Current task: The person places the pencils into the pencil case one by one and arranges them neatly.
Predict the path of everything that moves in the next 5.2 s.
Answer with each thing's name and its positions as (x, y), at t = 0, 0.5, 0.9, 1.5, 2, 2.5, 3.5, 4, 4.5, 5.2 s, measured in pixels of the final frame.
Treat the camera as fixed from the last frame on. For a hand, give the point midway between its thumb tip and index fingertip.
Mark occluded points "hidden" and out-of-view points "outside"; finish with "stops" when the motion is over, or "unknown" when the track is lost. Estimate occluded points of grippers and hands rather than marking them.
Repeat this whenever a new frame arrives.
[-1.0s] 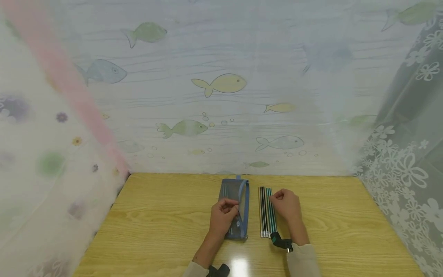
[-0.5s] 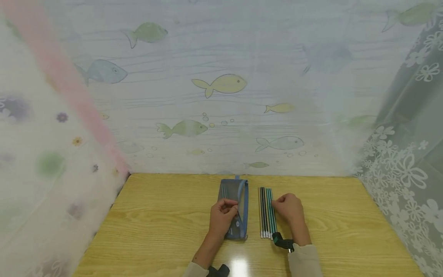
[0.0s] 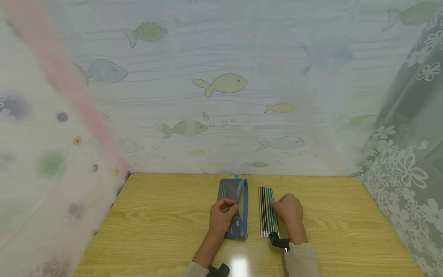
teal striped pencil: (276, 212) (277, 213) (278, 212) (275, 211) (270, 210) (266, 209) (256, 209) (250, 209) (247, 209) (246, 208)
right hand: (273, 207) (274, 207) (275, 206) (276, 204) (270, 203) (266, 202) (255, 201) (250, 200) (247, 201) (245, 200)

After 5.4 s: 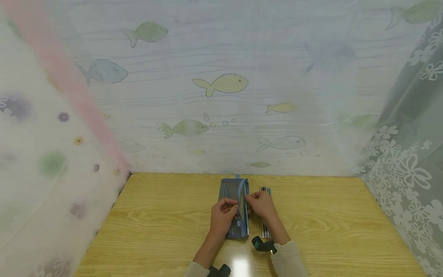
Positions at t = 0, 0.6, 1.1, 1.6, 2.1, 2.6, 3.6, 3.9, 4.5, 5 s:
right hand: (244, 200) (244, 198) (243, 198) (244, 196) (242, 196) (259, 197) (273, 209) (272, 208) stops

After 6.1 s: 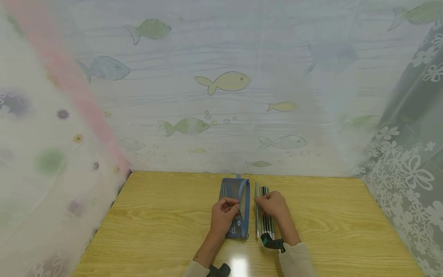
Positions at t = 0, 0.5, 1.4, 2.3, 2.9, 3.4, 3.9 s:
teal striped pencil: (258, 210) (250, 211) (250, 211) (246, 210) hidden hidden hidden
right hand: (257, 204) (253, 206) (250, 204) (247, 201) (245, 201) (266, 200) (271, 209)

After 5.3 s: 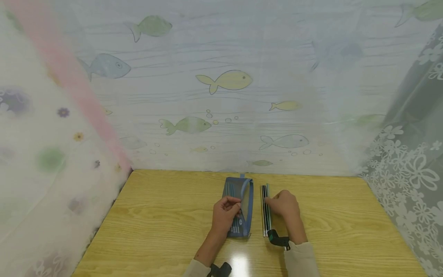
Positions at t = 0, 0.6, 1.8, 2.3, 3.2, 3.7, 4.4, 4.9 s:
teal striped pencil: (269, 210) (261, 207) (246, 208) hidden hidden hidden hidden hidden
right hand: (267, 204) (261, 201) (247, 204) (245, 206) (249, 199) (265, 198) (270, 204) (270, 205)

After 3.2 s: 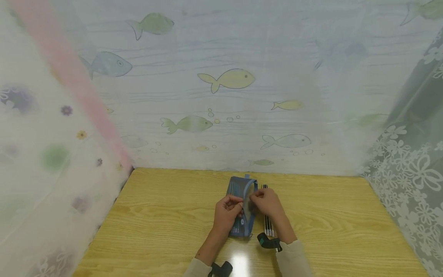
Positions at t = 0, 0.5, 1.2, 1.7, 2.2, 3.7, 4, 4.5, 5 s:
yellow striped pencil: hidden (270, 210) (270, 210) (270, 210) (270, 209) (258, 201) (258, 198) (255, 197) (247, 204)
right hand: (250, 198) (266, 197) (271, 203) (271, 205) (269, 205) (258, 193) (259, 191) (255, 194) (248, 200)

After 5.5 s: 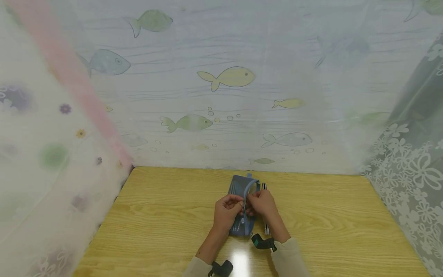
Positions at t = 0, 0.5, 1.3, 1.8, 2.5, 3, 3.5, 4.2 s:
black striped pencil: (268, 209) (268, 209) (268, 209) (268, 209) (270, 208) (271, 207) (270, 204) (263, 199)
right hand: (245, 201) (245, 203) (259, 195) (269, 201) (268, 204) (269, 203) (268, 200) (263, 195)

